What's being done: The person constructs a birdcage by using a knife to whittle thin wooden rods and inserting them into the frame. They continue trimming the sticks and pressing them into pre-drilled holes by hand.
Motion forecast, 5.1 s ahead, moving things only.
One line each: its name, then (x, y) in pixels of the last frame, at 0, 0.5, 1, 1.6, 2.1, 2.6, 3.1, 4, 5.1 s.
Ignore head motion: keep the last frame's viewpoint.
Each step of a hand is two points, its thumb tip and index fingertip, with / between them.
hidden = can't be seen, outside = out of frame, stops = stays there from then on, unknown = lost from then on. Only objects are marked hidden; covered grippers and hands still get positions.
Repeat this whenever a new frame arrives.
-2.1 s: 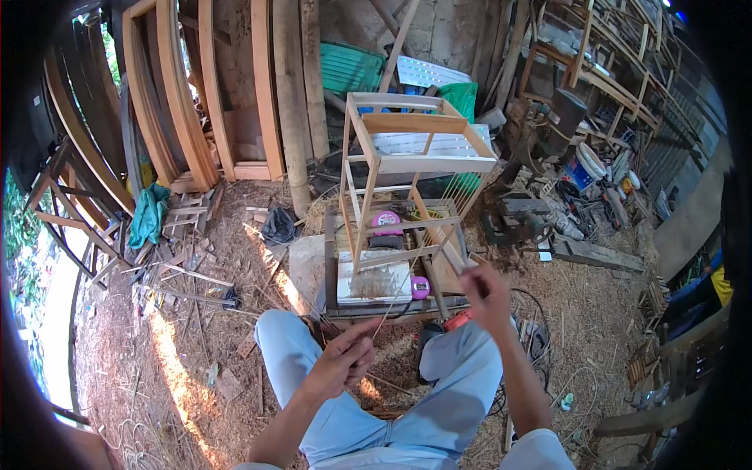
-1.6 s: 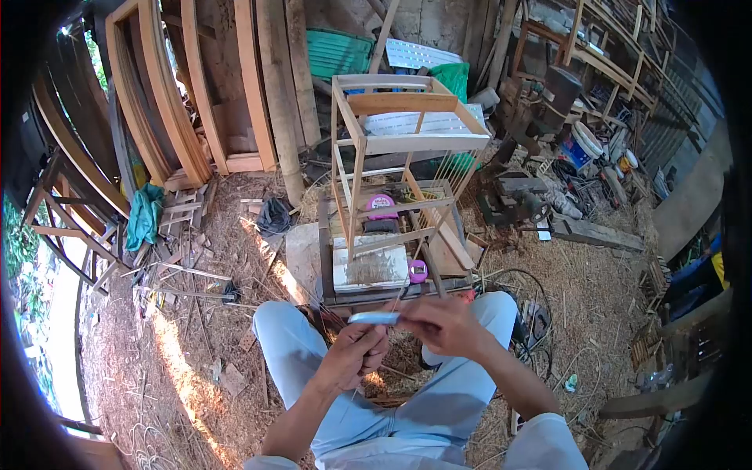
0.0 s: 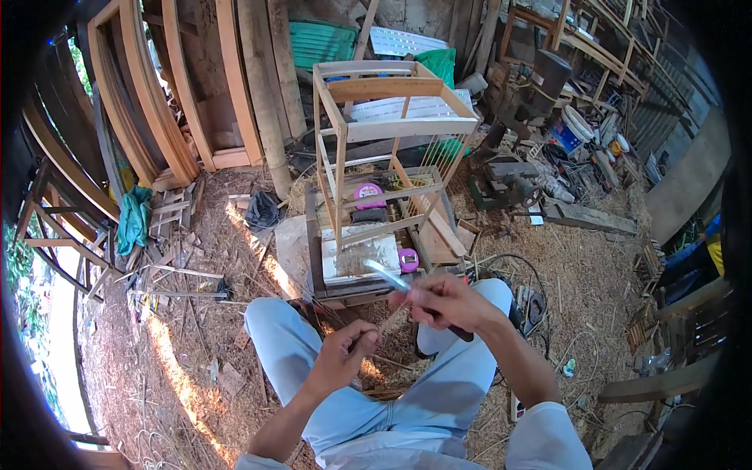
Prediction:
knife with dark handle: (411, 290) (416, 289) (453, 257) (403, 297) (421, 290) (463, 257) (436, 271) (420, 299) (376, 293)
thin wooden rod: (392, 317) (394, 313) (356, 294) (381, 317) (385, 318) (364, 282) (382, 310) (379, 299) (334, 315)
left hand: (378, 332)/(380, 334) (376, 328)/(376, 328) (342, 316)/(347, 312) (366, 332)/(371, 326) (363, 337)/(365, 333) (334, 316)/(340, 317) (344, 334)/(347, 330) (362, 309)/(365, 306) (358, 302)/(360, 294)
right hand: (411, 289)/(394, 295) (415, 282)/(403, 297) (453, 239)/(439, 242) (395, 296)/(385, 301) (410, 288)/(405, 294) (461, 243)/(447, 240) (431, 258)/(419, 269) (403, 269)/(389, 281) (377, 282)/(358, 282)

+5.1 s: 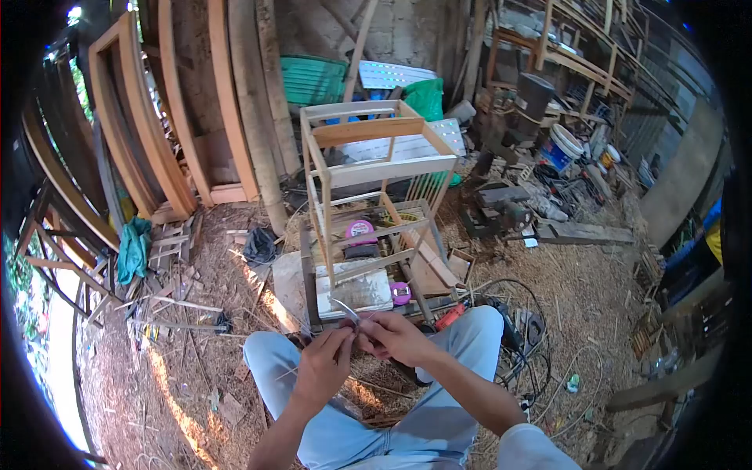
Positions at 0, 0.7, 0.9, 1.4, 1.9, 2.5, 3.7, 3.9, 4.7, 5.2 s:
knife with dark handle: (365, 327) (450, 290) (376, 322) (395, 323) (433, 315) (389, 322) (413, 312) (424, 307) (424, 304) (403, 324)
thin wooden rod: (327, 348) (330, 338) (326, 349) (367, 334) (366, 328) (364, 324) (358, 327) (359, 332) (361, 327) (352, 328)
left hand: (348, 336)/(350, 329) (313, 341)/(315, 335) (356, 331)/(356, 327) (350, 350)/(355, 342) (339, 344)/(341, 339) (350, 330)/(354, 324) (336, 338)/(335, 335) (327, 346)/(330, 342) (332, 340)/(336, 334) (340, 331)/(342, 328)
right hand: (365, 317)/(348, 317) (447, 268)/(434, 277) (376, 313)/(358, 313) (383, 308)/(375, 324) (434, 283)/(407, 276) (377, 300)/(361, 311) (401, 285)/(389, 302) (415, 283)/(406, 303) (414, 275)/(399, 293) (389, 304)/(375, 311)

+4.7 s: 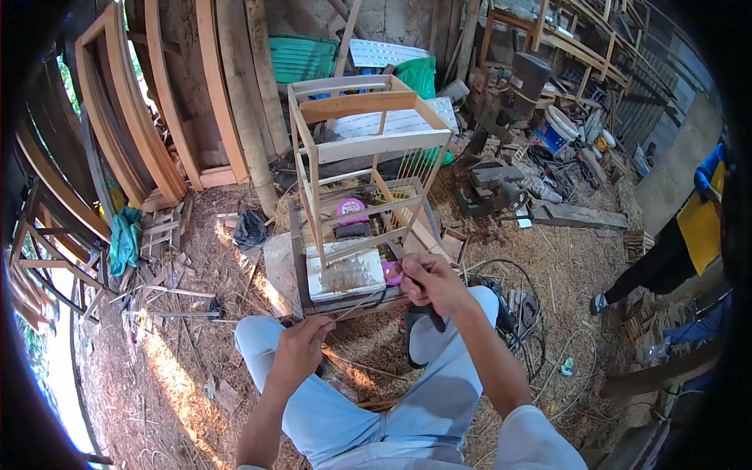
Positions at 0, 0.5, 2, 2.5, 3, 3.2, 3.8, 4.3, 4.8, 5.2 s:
knife with dark handle: (418, 284) (397, 306) (475, 251) (419, 275) (384, 256) (392, 245) (429, 226) (429, 226) (427, 226) (439, 219)
thin wooden rod: (353, 309) (344, 311) (275, 319) (335, 298) (349, 254) (341, 237) (341, 165) (357, 155) (381, 164) (376, 203)
left hand: (323, 324)/(327, 317) (331, 314)/(333, 311) (265, 325)/(271, 320) (277, 309)/(283, 301) (340, 266)/(321, 250) (363, 244)/(362, 243) (371, 191)/(372, 183) (380, 190)/(382, 186) (385, 192)/(386, 186) (378, 216)/(379, 210)
right hand: (407, 254)/(392, 273) (382, 285)/(367, 292) (474, 219)/(459, 233) (401, 272)/(397, 273) (364, 264)/(363, 258) (371, 247)/(367, 245) (417, 223)/(416, 220) (415, 222)/(418, 220) (416, 218)/(418, 219) (433, 224)/(426, 218)

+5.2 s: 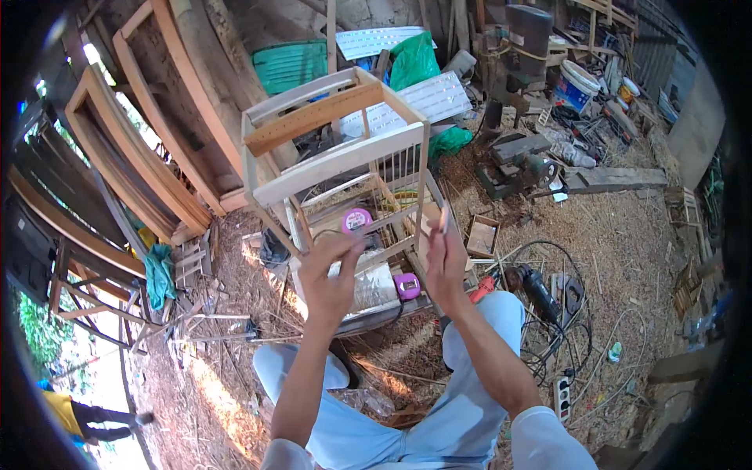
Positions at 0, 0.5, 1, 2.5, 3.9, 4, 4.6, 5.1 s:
knife with dark handle: (443, 227) (360, 319) (373, 297) (366, 328) (372, 325) (374, 323) stops
thin wooden rod: (353, 230) (340, 319) (336, 315) (354, 318) stops
left hand: (357, 244)/(357, 238) (331, 312)/(329, 309) (316, 307)/(314, 303) (339, 318)/(339, 315) stops
right hand: (436, 234)/(429, 227) (353, 316)/(353, 312) (371, 307)/(369, 293) (369, 331)/(377, 323) (371, 325)/(380, 318) (373, 324)/(381, 318) (371, 326)/(378, 323) (378, 324)/(387, 322)

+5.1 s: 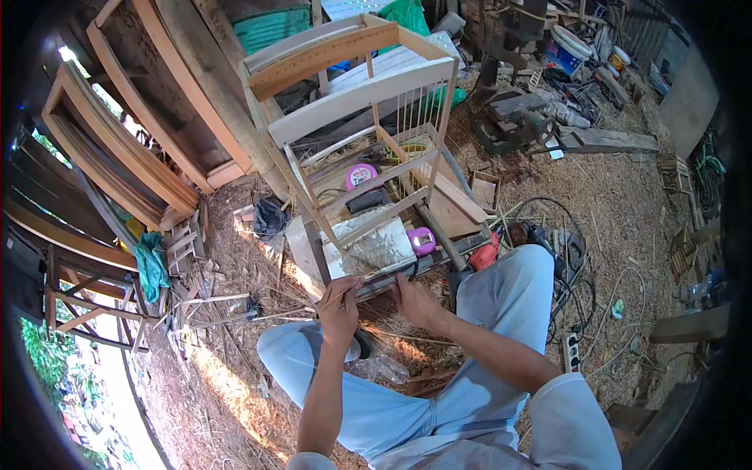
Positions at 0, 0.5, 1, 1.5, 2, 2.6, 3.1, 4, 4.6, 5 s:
right hand: (394, 285)/(402, 282) (393, 285)/(401, 283) (395, 290)/(401, 284) (389, 291)/(397, 286) (390, 288)/(397, 285) (396, 287)/(402, 284) (390, 288)/(396, 278) (390, 290)/(399, 287) (395, 301)/(396, 290) (405, 295)/(409, 284)

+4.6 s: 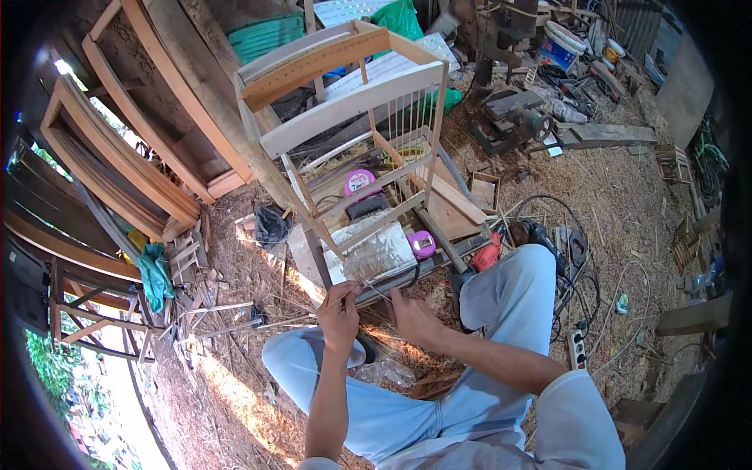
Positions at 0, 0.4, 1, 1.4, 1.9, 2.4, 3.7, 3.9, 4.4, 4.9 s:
knife with dark handle: (387, 298) (400, 288) (391, 287) (382, 290) (395, 284) (383, 285) (398, 286) (397, 291) (394, 289) (381, 276)
left hand: (350, 286)/(350, 283) (350, 287)/(349, 285) (352, 293)/(353, 292) (350, 291)/(349, 290) (359, 282)/(356, 277) (361, 278)/(358, 279) (359, 275)/(355, 277) (361, 276)/(357, 278) (364, 274)/(358, 277) (369, 276)/(363, 278)
right hand: (396, 305)/(397, 294) (407, 298)/(410, 288) (388, 292)/(396, 285) (385, 292)/(392, 285) (405, 293)/(406, 284) (390, 294)/(392, 282) (406, 297)/(408, 283) (404, 300)/(406, 290) (406, 300)/(406, 293) (398, 286)/(399, 279)

